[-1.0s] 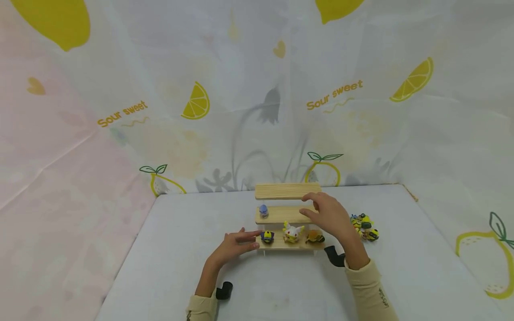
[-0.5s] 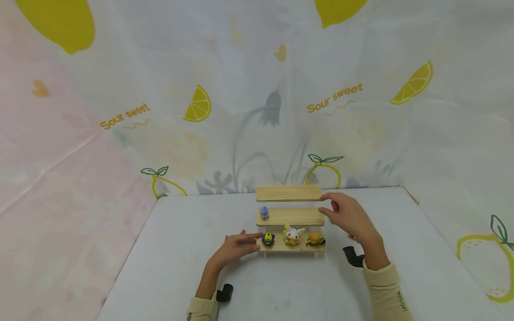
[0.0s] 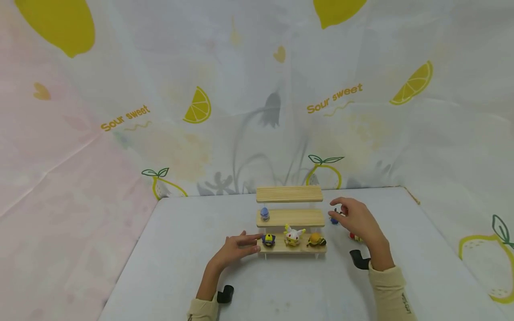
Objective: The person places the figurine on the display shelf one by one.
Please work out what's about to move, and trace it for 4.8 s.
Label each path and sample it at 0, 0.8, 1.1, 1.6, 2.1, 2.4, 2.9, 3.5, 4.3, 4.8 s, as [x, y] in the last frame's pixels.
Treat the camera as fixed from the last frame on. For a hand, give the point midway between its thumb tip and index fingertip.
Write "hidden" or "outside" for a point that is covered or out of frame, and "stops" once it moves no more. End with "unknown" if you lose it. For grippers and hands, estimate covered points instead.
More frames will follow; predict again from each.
dark blue hooded figurine: [334, 218] [334, 218] [334, 218] hidden hidden hidden [339, 217] [342, 215] [337, 207] [315, 208]
right hand: [326, 211] [329, 216] [329, 214] [330, 216] [331, 215] [334, 213] [338, 212] [342, 208] [337, 201] [314, 200]

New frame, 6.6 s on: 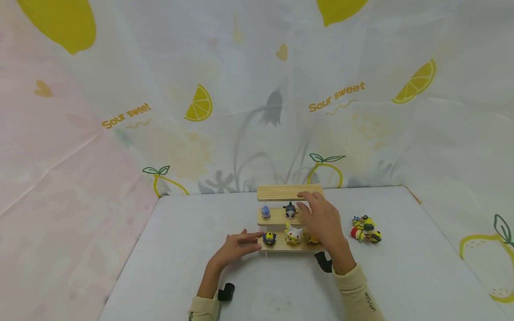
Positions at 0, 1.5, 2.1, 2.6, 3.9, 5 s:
red and yellow crowned figurine: [358, 234] [358, 234] [358, 235] [356, 234] [355, 229] [327, 211]
right hand: [294, 202] [353, 237] [363, 245] [358, 241] [353, 228] [325, 209]

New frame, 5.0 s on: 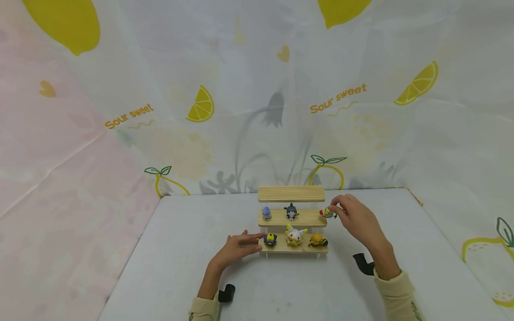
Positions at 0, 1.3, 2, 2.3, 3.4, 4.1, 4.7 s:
red and yellow crowned figurine: [328, 212] [316, 214] stops
right hand: [326, 210] [311, 208] [328, 211] [336, 217] [363, 238] [374, 243] [372, 240]

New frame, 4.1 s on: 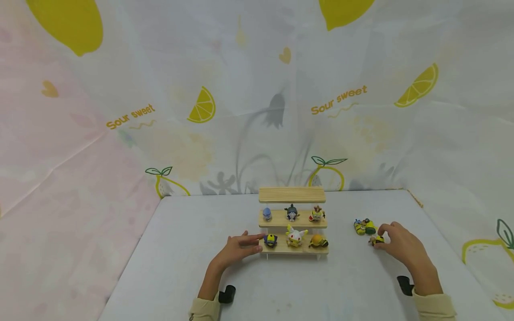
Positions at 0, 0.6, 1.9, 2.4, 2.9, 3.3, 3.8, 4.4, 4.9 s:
yellow and brown minion figurine: [377, 240] [374, 237] [336, 197] [311, 192] [290, 186] [274, 187] [268, 188] stops
right hand: [375, 244] [373, 241] [334, 200] [307, 195] [285, 187] [271, 187] [265, 189] [263, 191] [262, 193]

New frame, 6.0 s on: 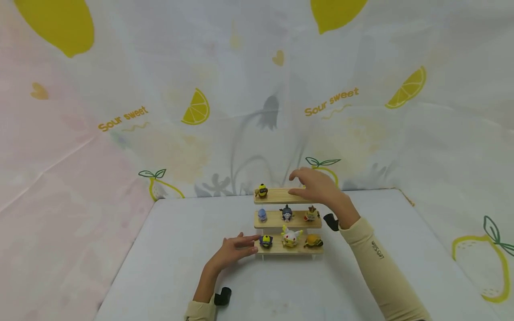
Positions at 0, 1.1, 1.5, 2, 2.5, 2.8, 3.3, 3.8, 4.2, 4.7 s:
yellow and green minion figurine: [363, 227] [363, 227] [363, 227] [363, 227] [363, 227] [363, 226] [364, 227] [367, 227] [365, 219] [353, 205]
right hand: [286, 189] [322, 205] [337, 213] [351, 220] [356, 221] [359, 224] [360, 226] [362, 226] [358, 220] [349, 205]

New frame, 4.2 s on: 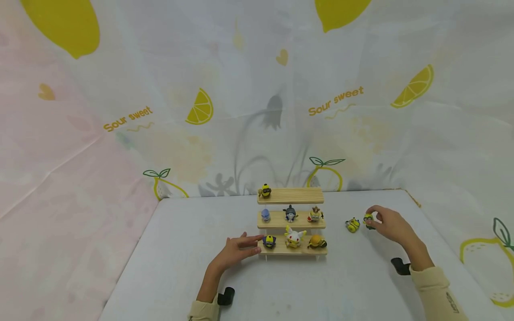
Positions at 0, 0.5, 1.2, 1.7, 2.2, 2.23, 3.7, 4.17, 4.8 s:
yellow and green minion figurine: [369, 220] [358, 206] [331, 188] [314, 183] [300, 184] [298, 184] [288, 190] stops
right hand: [362, 220] [353, 205] [326, 188] [308, 182] [293, 183] [293, 183] [281, 189] stops

